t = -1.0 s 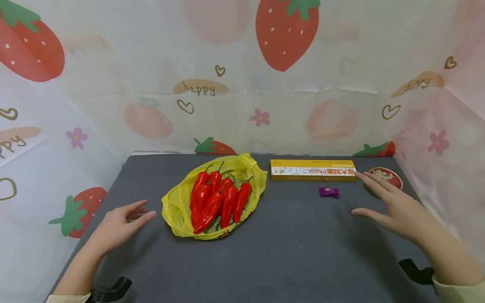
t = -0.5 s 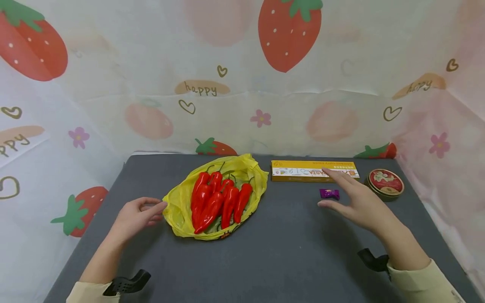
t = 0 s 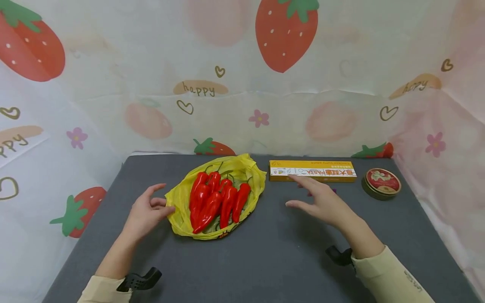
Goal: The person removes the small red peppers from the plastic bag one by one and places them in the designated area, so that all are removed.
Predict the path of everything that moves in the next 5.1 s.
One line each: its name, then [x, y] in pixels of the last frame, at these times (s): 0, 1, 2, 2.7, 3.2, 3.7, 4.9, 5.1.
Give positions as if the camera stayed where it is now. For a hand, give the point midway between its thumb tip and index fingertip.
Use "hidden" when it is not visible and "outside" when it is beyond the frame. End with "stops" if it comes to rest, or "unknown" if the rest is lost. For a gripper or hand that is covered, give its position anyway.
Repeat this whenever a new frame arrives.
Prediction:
small red pepper: [241, 200] [241, 200] [241, 200] [243, 209] [253, 216] [285, 217] [370, 230] [379, 231]
right hand: [282, 188] [243, 188] [234, 189] [237, 194] [246, 201] [276, 201] [356, 211] [365, 211]

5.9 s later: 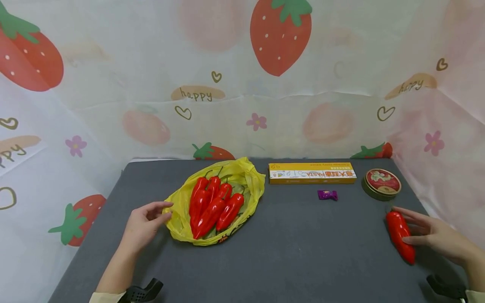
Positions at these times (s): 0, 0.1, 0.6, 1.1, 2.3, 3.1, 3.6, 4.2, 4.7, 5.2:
right hand: [382, 218] [382, 218] [383, 222] [385, 218] [345, 197] [301, 191] [274, 190] [246, 190] [237, 188] [231, 197]

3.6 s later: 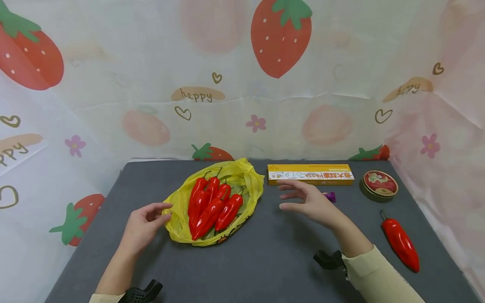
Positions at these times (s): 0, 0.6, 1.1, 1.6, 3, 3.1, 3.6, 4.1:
small red pepper: [229, 212] [229, 212] [229, 212] [230, 212] [234, 222] [239, 220] [263, 221] [285, 220]
right hand: [273, 191] [246, 191] [236, 189] [230, 198] [227, 197] [230, 197] [255, 197] [277, 199]

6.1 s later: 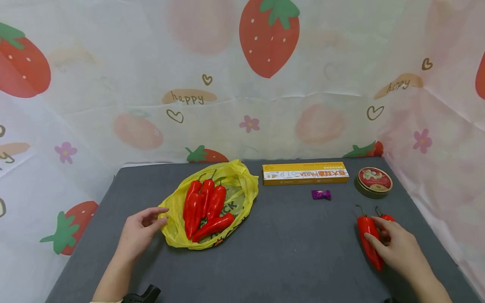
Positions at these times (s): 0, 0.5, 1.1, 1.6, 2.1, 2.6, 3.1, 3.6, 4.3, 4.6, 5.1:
small red pepper: [370, 242] [377, 243] [377, 244] [381, 244] [375, 240] [381, 247] stops
right hand: [355, 222] [359, 225] [361, 228] [367, 227] [366, 224] [362, 221] [326, 203] [282, 191] [230, 199] [223, 206] [223, 214]

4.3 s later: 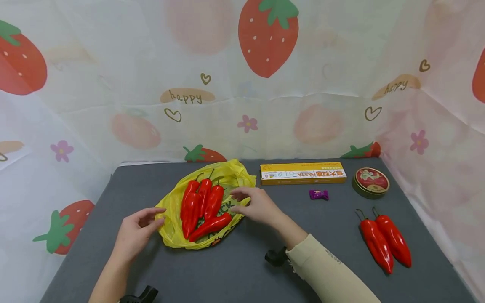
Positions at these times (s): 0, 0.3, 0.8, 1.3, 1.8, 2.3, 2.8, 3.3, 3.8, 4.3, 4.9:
small red pepper: [211, 226] [211, 226] [208, 225] [217, 222] [243, 216] [279, 222] [306, 222] [337, 230] [359, 241] [365, 241] [365, 243]
right hand: [228, 198] [221, 205] [221, 214] [225, 210] [247, 197] [274, 191] [299, 198] [327, 204] [339, 214] [345, 216] [345, 217]

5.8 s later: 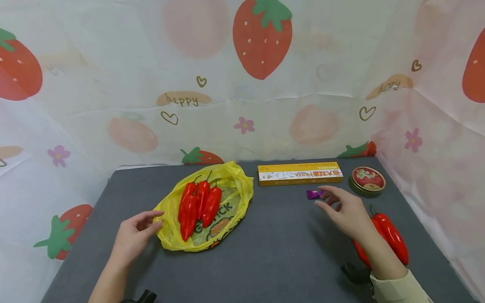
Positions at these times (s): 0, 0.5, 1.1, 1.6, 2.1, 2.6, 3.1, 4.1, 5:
small red pepper: [211, 206] [211, 206] [211, 206] [211, 206] [209, 210] [208, 212] [218, 219] [279, 219] [337, 237]
right hand: [309, 193] [259, 186] [222, 189] [210, 185] [208, 192] [203, 194] [210, 199] [271, 198] [321, 214]

